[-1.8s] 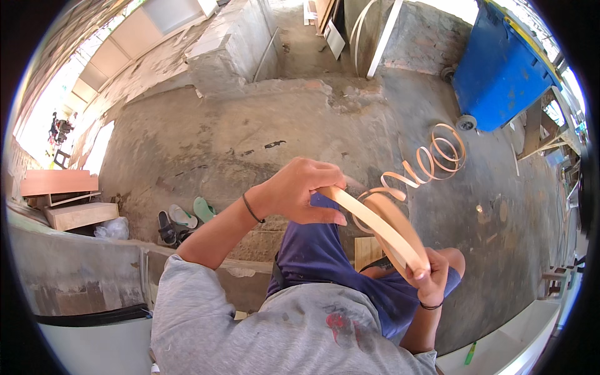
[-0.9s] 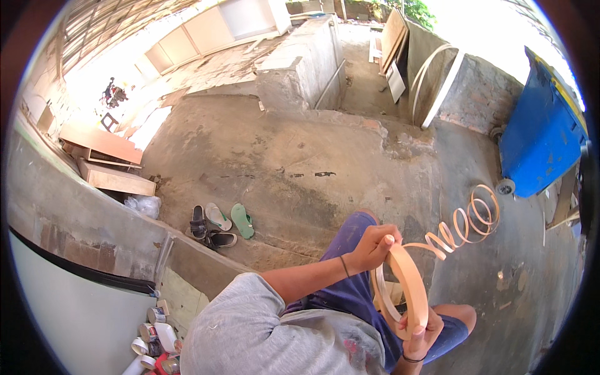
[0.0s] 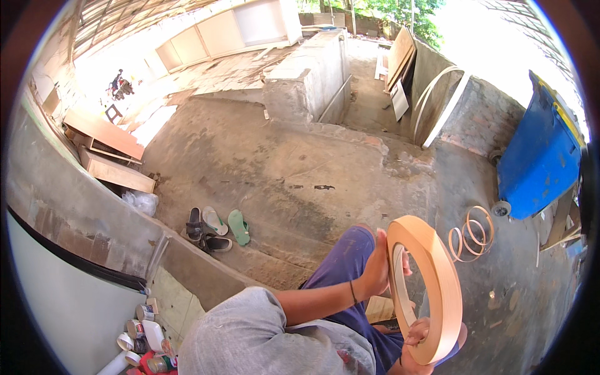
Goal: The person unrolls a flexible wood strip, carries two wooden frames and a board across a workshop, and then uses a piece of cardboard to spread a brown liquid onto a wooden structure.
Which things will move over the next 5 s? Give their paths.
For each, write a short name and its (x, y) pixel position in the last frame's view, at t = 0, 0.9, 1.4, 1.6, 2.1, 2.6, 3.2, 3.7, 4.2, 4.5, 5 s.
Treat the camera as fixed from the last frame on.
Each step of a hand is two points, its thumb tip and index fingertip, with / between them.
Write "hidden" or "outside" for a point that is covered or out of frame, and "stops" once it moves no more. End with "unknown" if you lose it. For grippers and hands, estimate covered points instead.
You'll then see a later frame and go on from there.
roll of tan flexible wood strip: (424, 289) (388, 281) (369, 276) (367, 275) (368, 268) (404, 290) (428, 316) (419, 296) (418, 278) (408, 273) (403, 302)
left hand: (377, 232)/(404, 247) (398, 241)/(391, 225) (373, 242)/(366, 230) (367, 240)/(359, 225) (346, 219)/(346, 226) (359, 245)/(364, 218) (405, 271)/(404, 271) (375, 234)/(398, 246) (367, 227)/(388, 244) (381, 204)/(393, 225) (418, 295)/(413, 259)
right hand: (421, 342)/(420, 327) (420, 330)/(392, 302) (398, 311)/(379, 302) (390, 305)/(374, 300) (400, 296)/(379, 291) (437, 328)/(419, 320) (466, 354)/(459, 327) (451, 334)/(441, 320) (429, 327)/(427, 313) (419, 329)/(401, 315) (438, 325)/(428, 317)

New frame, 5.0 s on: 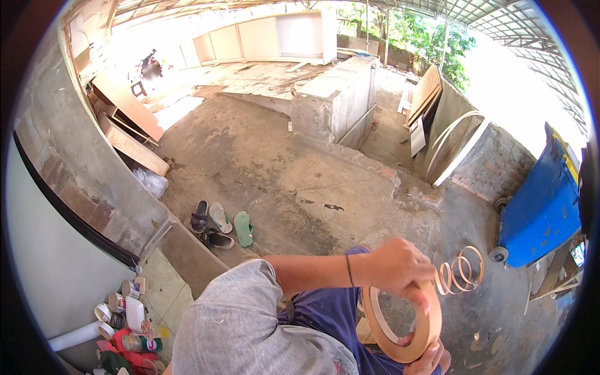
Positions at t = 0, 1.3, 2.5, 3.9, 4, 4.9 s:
roll of tan flexible wood strip: (402, 317) (418, 318) (405, 301) (395, 309) (399, 304) (404, 312)
left hand: (420, 309)/(418, 277) (419, 287)/(418, 275) (389, 236)/(393, 256) (417, 299)/(407, 279) (409, 261)/(398, 261) (427, 277)/(420, 274)
right hand: (431, 344)/(421, 337) (441, 356)/(426, 345) (426, 356)/(414, 330) (419, 333)/(400, 327) (425, 339)/(405, 330) (432, 348)/(404, 338)

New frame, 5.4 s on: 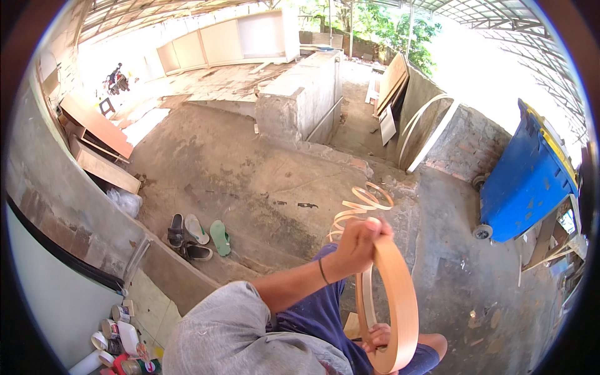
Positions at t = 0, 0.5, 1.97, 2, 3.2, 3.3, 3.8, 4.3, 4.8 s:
roll of tan flexible wood strip: (388, 302) (395, 306) (417, 296) (416, 298) (388, 304) (377, 296) (392, 300) (383, 295) (412, 282)
left hand: (379, 231)/(388, 248) (395, 252)/(392, 264) (399, 226)/(406, 246) (405, 232)/(407, 247) (423, 300)/(411, 278) (414, 325)/(406, 298) (373, 224)/(378, 242) (422, 290)/(408, 270) (380, 207)/(389, 228)
right hand: (382, 361)/(382, 334) (420, 357)/(407, 339) (432, 342)/(412, 323) (433, 342)/(412, 323) (390, 347)/(390, 314) (397, 344)/(391, 315) (411, 364)/(405, 346) (406, 334)/(401, 313) (421, 341)/(405, 316)

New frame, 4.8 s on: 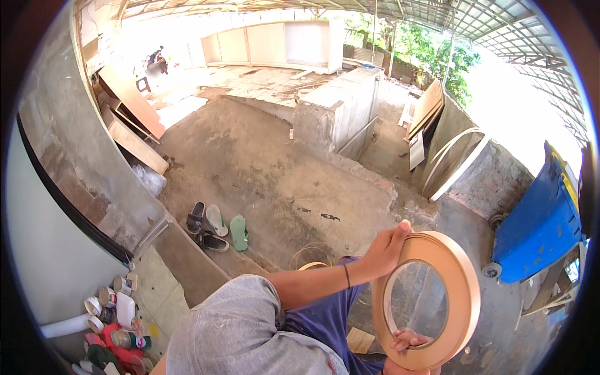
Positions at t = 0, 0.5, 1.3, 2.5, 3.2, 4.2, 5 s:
roll of tan flexible wood strip: (426, 300) (412, 309) (419, 308) (366, 304) (368, 308) (388, 315) (394, 316)
left hand: (410, 227)/(413, 247) (403, 248)/(403, 258) (384, 242)/(393, 257) (397, 305)/(390, 284) (397, 287)/(390, 271) (367, 246)/(378, 264) (385, 245)/(390, 264)
right hand: (424, 358)/(412, 333) (424, 368)/(416, 343) (424, 358)/(419, 333) (389, 345)/(384, 325) (396, 348)/(382, 328) (407, 360)/(403, 337) outside/(393, 348)

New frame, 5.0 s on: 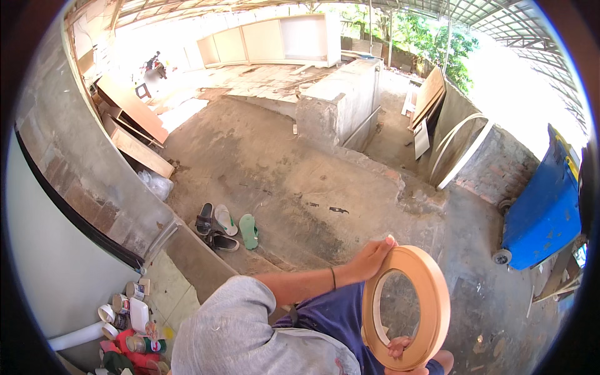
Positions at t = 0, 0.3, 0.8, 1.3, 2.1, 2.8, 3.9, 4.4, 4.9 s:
roll of tan flexible wood strip: (406, 307) (394, 312) (396, 311) (380, 304) (396, 302) (364, 306) (358, 313) (353, 332) (386, 309)
left hand: (395, 237)/(400, 255) (422, 274)/(408, 267) (397, 258)/(391, 266) (412, 308)/(404, 290) (401, 243)/(392, 246) (374, 256)/(367, 264) (346, 249)/(349, 270) (373, 304)/(362, 298) (376, 266)/(376, 266)
right hand: (409, 370)/(406, 340) (388, 362)/(389, 333) (398, 364)/(398, 338) (376, 355)/(378, 326) (376, 350)/(378, 327) (366, 337)/(367, 326) (357, 355)/(349, 336) (374, 353)/(358, 337) (422, 324)/(401, 313)

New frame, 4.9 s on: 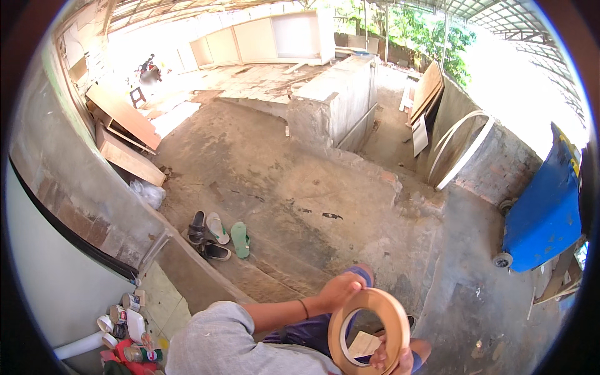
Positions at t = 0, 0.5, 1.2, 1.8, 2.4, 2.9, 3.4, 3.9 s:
roll of tan flexible wood strip: (368, 333) (424, 309) (442, 311) outside (442, 356) (473, 356) (432, 307) (409, 332)
left hand: (360, 288)/(361, 286) (365, 290)/(368, 279) (391, 284)/(382, 286) (396, 265)/(381, 269) (480, 207)/(473, 212) (516, 262)/(512, 259) (523, 299)/(520, 294) (524, 341)/(525, 334)
right hand: (405, 351)/(385, 336) (434, 299)/(428, 302) (464, 303)/(454, 306) outside (458, 348)/(439, 348) (486, 351)/(468, 348) (442, 325)/(422, 312) (391, 355)/(398, 334)

